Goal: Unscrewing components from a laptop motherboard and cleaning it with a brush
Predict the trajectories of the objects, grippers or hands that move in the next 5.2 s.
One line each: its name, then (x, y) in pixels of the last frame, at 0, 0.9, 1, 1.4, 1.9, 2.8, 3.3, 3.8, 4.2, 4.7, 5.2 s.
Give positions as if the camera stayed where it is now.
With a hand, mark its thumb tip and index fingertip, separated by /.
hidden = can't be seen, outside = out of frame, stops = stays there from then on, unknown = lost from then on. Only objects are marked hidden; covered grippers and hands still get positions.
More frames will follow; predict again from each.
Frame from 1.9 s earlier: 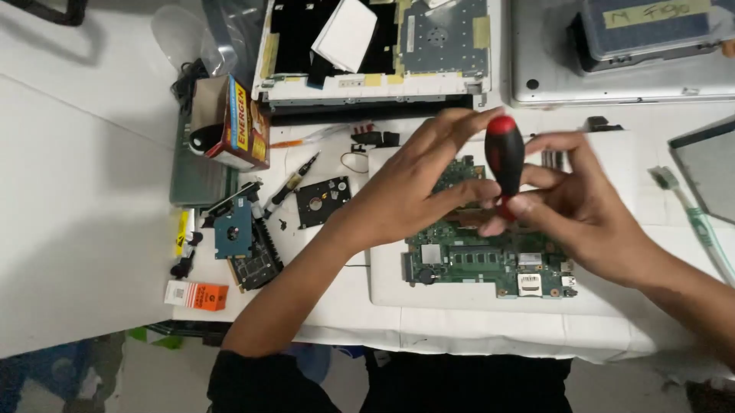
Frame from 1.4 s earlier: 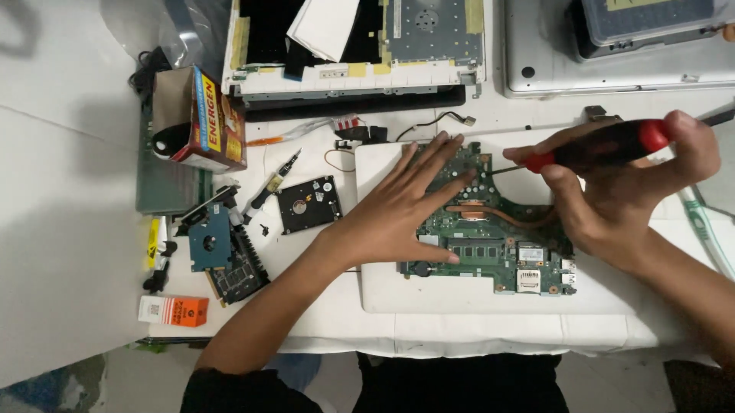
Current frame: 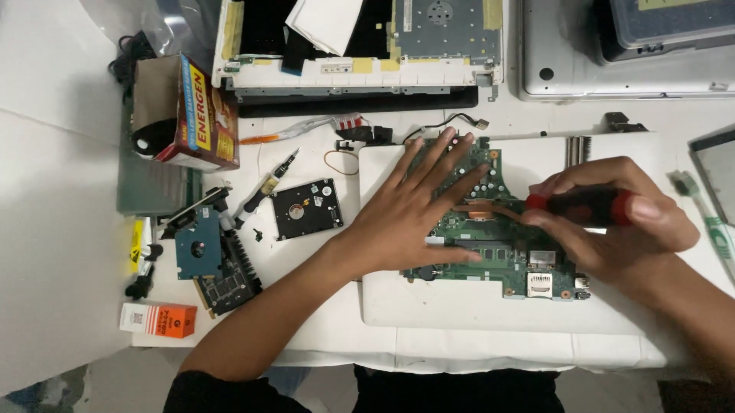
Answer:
red and black screwdriver: (560, 205) (548, 213) (554, 212) (559, 193) (547, 200) (566, 189) (562, 192) (557, 195) (564, 192) (546, 187) (540, 195)
left hand: (479, 262)/(487, 165) (482, 256)/(492, 165) (482, 256)/(492, 165) (479, 255)/(489, 165) (480, 255)/(488, 166) (480, 255)/(489, 166) (479, 249)/(489, 164) (478, 247)/(488, 166) (478, 245)/(487, 166) (476, 246)/(488, 173) (473, 193)/(457, 128)
right hand: (529, 217)/(643, 203) (584, 224)/(531, 206) (557, 234)/(600, 208) (542, 211)/(604, 170) (547, 217)/(582, 190) (555, 209)/(621, 181) (532, 209)/(627, 177) (533, 210)/(600, 186) (544, 206)/(612, 178) (538, 186)/(627, 169) (539, 187)/(612, 184)

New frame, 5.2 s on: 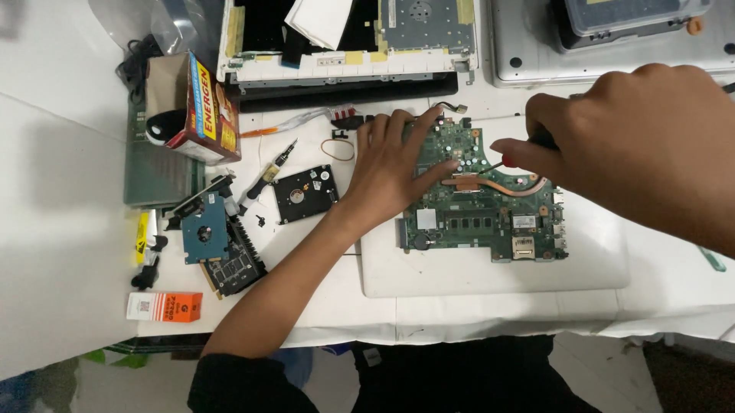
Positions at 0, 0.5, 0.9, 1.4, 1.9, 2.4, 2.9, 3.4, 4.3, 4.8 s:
red and black screwdriver: (511, 157) (514, 159) (517, 160) (514, 159) (515, 152) (503, 161) (507, 160) (518, 155) (572, 221) (556, 199)
green laptop motherboard: (481, 195) (481, 195) (481, 195) (481, 195) (481, 195) (481, 195) (481, 195) (481, 195) (491, 148) (477, 129)
left hand: (454, 164)/(436, 107) (452, 167)/(434, 107) (445, 144)/(429, 112) (451, 138)/(433, 121) (450, 131)/(430, 119) (450, 133)/(429, 123) (451, 132)/(430, 124) (446, 136)/(431, 113) (459, 176)/(463, 155) (445, 181)/(464, 123)
right hand: (508, 148)/(570, 142) (519, 161)/(557, 153) (512, 154)/(557, 137) (534, 166)/(528, 152) (512, 168)/(548, 127) (554, 142)/(554, 156) (550, 137)/(543, 158) (502, 166)/(515, 124) (545, 254)/(617, 247) (584, 213)/(553, 191)

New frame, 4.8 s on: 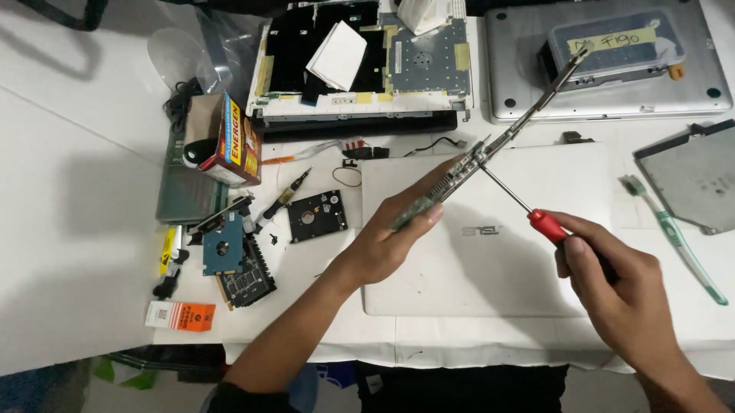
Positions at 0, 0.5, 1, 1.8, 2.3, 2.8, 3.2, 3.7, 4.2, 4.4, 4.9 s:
red and black screwdriver: (549, 228) (545, 227) (556, 223) (557, 227) (567, 232) (565, 233) (561, 222) (565, 221) (563, 225) (564, 216) (525, 241)
green laptop motherboard: (473, 163) (475, 172) (476, 171) (483, 174) (489, 183) (483, 180) (478, 178) (478, 175) (478, 174) (474, 175) (468, 175)
left hand: (440, 208)/(459, 157) (444, 215)/(466, 171) (441, 221)/(460, 167) (440, 212)/(468, 167) (447, 228)/(469, 177) (443, 225)/(467, 176) (439, 218)/(458, 172) (445, 212)/(467, 165) (447, 212)/(464, 168) (443, 207)/(460, 215) (441, 203)/(458, 211)
right hand: (575, 242)/(547, 222) (562, 226)/(524, 219) (566, 231)/(566, 208) (576, 235)/(542, 222) (576, 242)/(562, 224) (572, 248)/(567, 211) (584, 245)/(555, 207) (576, 239)/(584, 218) (576, 247)/(583, 217) (575, 227)/(569, 204) (538, 252)/(523, 224)

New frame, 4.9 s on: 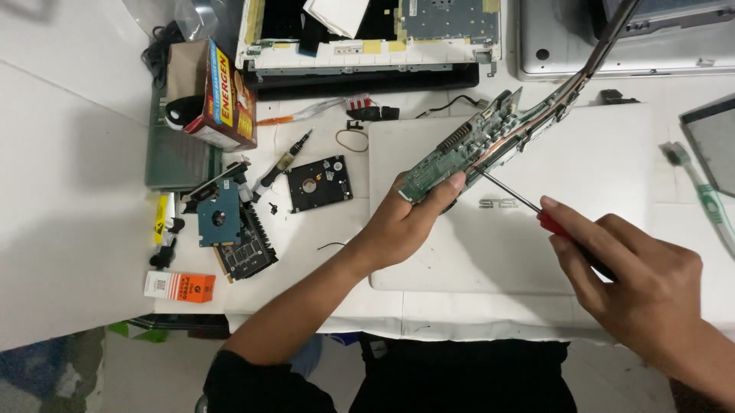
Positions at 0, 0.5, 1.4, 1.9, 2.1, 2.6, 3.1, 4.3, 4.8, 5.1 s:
red and black screwdriver: (551, 221) (553, 218) (553, 224) (555, 218) (562, 218) (545, 188) (537, 200) (543, 205) (549, 195) (574, 187)
green laptop motherboard: (489, 143) (487, 143) (487, 142) (508, 147) (511, 144) (482, 121) (475, 126) (482, 131) (471, 124) (485, 134)
left hand: (459, 178)/(477, 186) (460, 178)/(456, 203) (460, 178)/(483, 123) (472, 186)/(504, 137) (470, 187)/(509, 132) (446, 153)/(459, 124) (437, 144)/(446, 129) (460, 169)/(478, 110) (434, 146)/(443, 114) (437, 154)/(446, 145)
right hand: (564, 233)/(551, 202) (564, 226)/(551, 201) (558, 241)/(543, 205) (568, 230)/(529, 202) (565, 232)/(541, 211) (547, 199)/(535, 176) (548, 212)/(532, 186) (555, 216)/(528, 195) (554, 214)/(537, 176) (583, 197)/(570, 172)

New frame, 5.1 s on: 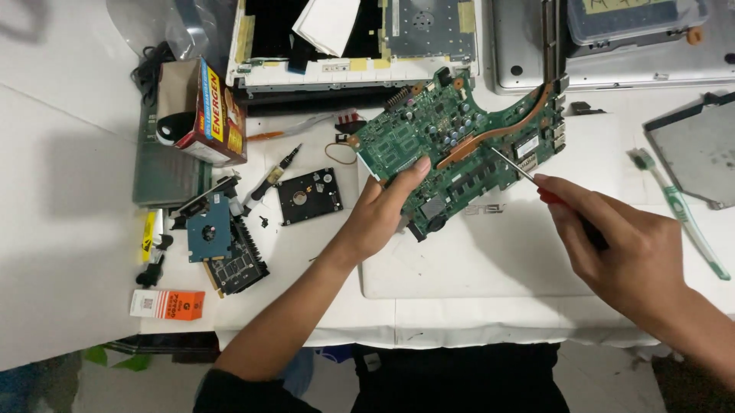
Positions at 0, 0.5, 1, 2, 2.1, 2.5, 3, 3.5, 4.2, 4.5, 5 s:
red and black screwdriver: (550, 195) (550, 200) (560, 205) (605, 154) (634, 89) (569, 118) (572, 124) (566, 115) (559, 131) (556, 134) (503, 154)
green laptop motherboard: (465, 147) (462, 148) (473, 147) (449, 149) (460, 166) (483, 189) (476, 201) stops
left hand: (421, 167)/(429, 159) (422, 169)/(432, 152) (442, 192)/(464, 140) (399, 153)/(410, 139) (419, 155)/(391, 155) (448, 171)/(400, 106) (433, 169)/(415, 118) (470, 215)/(478, 158) (467, 216)/(476, 153) stops
right hand: (559, 203)/(545, 180) (558, 206)/(544, 185) (573, 201)/(532, 205) (604, 180)/(593, 147) (589, 171)/(600, 120) (544, 133)/(553, 108) (575, 119)/(641, 59) (534, 135)/(646, 55) (540, 141)/(627, 101) (540, 146)/(628, 101) (500, 177)/(514, 142)

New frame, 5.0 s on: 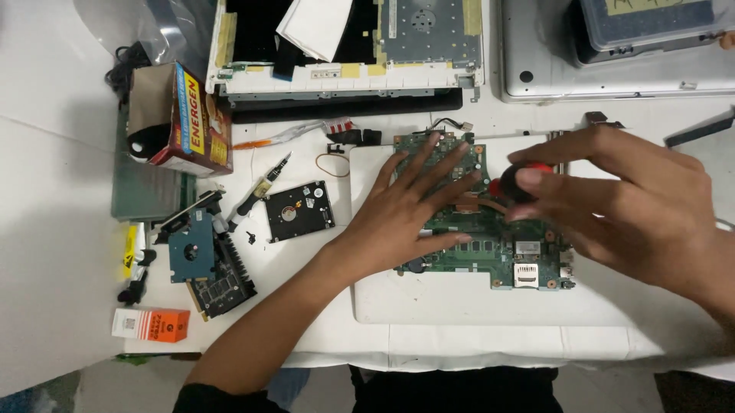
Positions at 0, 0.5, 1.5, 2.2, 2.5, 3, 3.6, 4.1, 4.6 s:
red and black screwdriver: (512, 185) (523, 175) (518, 180) (515, 180) (520, 145) (473, 88) (481, 78) stops
left hand: (466, 241)/(478, 174) (470, 235)/(477, 172) (501, 208)/(510, 183) (493, 191)/(509, 185) (481, 170)/(487, 152) (464, 141)/(471, 132) (468, 128)/(472, 122) stops
right hand: (507, 208)/(526, 176) (519, 184)/(516, 151) (518, 190)/(534, 160) (572, 189)/(523, 161) (611, 110)/(655, 75) (489, 207)/(501, 192) (494, 197)/(498, 188) (559, 79)/(564, 65) (539, 67)/(549, 55)

